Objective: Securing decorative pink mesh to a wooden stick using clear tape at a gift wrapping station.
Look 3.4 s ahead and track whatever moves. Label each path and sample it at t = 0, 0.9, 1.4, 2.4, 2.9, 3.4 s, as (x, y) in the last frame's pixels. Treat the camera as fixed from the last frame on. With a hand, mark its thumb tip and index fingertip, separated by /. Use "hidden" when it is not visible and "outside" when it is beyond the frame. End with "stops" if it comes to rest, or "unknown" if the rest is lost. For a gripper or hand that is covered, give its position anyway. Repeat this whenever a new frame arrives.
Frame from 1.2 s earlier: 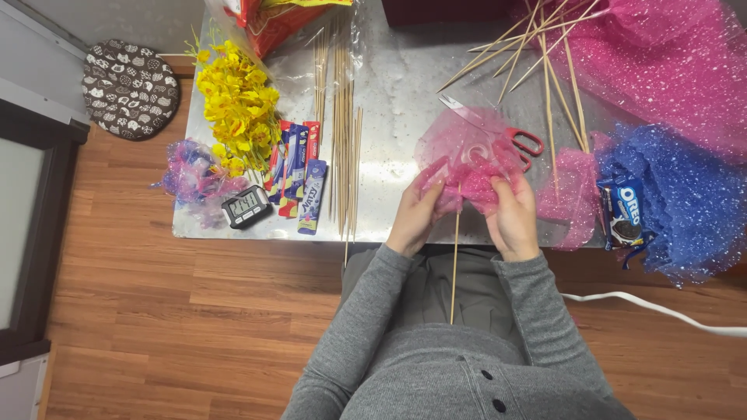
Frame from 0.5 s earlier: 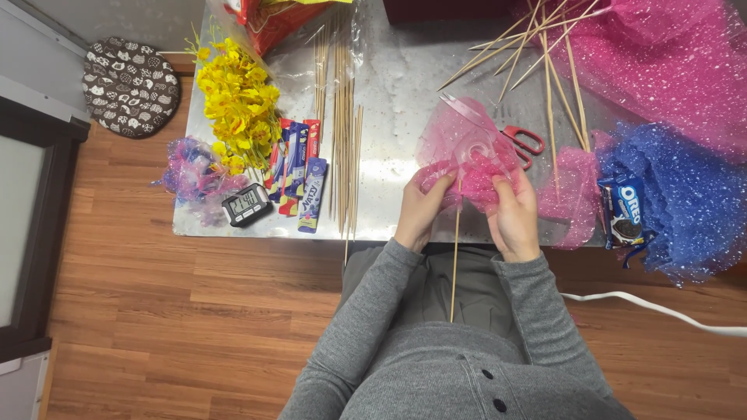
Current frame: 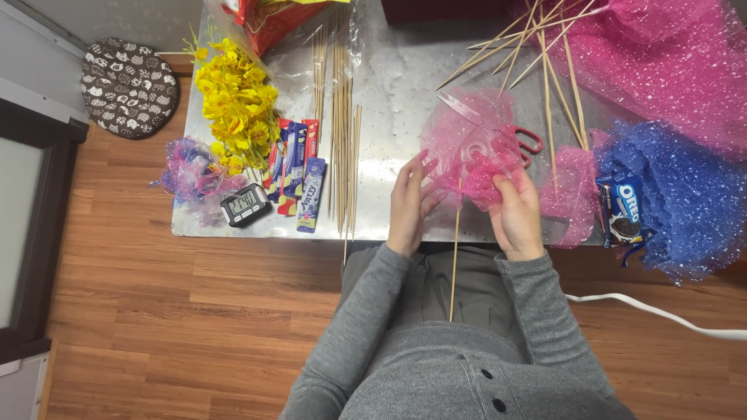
pink mesh flower on a wooden stick: (469, 163) (477, 156) (481, 150) (465, 144) (451, 129) (450, 120)
left hand: (421, 162)/(423, 155) (456, 109)/(455, 111) (435, 103)/(441, 103) (462, 94)/(462, 87) (403, 96)/(400, 94) (434, 168)/(433, 155)
right hand: (497, 176)/(502, 152) (511, 109)/(506, 118) (517, 92)/(512, 105) (497, 103)/(506, 90) (492, 99)/(497, 87) (516, 93)/(498, 87)

